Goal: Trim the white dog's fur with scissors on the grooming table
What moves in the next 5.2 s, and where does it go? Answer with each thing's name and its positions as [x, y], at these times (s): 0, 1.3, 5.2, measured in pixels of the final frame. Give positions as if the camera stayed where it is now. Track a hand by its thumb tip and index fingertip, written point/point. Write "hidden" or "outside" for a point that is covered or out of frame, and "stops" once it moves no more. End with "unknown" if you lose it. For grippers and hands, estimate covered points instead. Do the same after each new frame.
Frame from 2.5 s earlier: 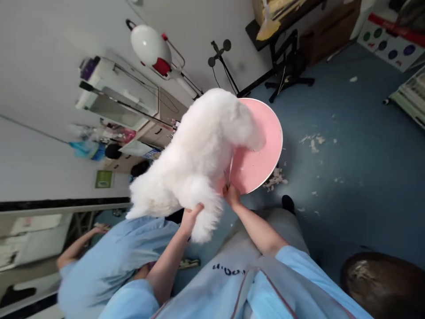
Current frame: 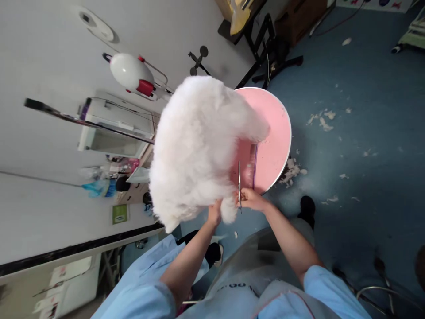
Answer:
metal grooming scissors: [240, 188] [231, 174] [215, 179]
fluffy white dog: [196, 149] [189, 156] hidden
left hand: [223, 198]/[223, 200] [216, 211]/[214, 209] unknown
right hand: [235, 208]/[234, 198] [224, 191]/[224, 183] [216, 185]/[214, 188]

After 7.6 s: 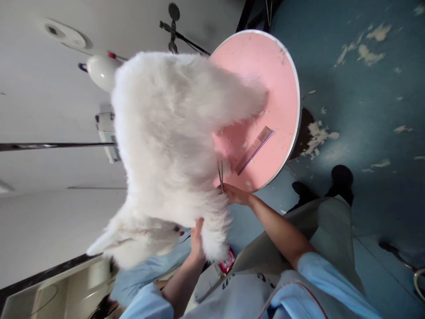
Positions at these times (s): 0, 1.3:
right hand: [222, 205]/[218, 194] [217, 184]/[213, 175]

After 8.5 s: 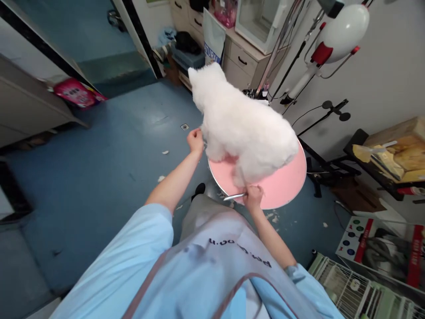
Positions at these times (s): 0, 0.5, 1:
metal grooming scissors: [235, 197] [220, 199] [252, 212]
purple-spined metal comb: hidden [220, 186] [251, 199]
left hand: [200, 129]/[202, 129] [236, 145]/[238, 151] [244, 136]/[243, 143]
right hand: [242, 189]/[239, 181] [234, 197]/[231, 191] [258, 213]/[253, 208]

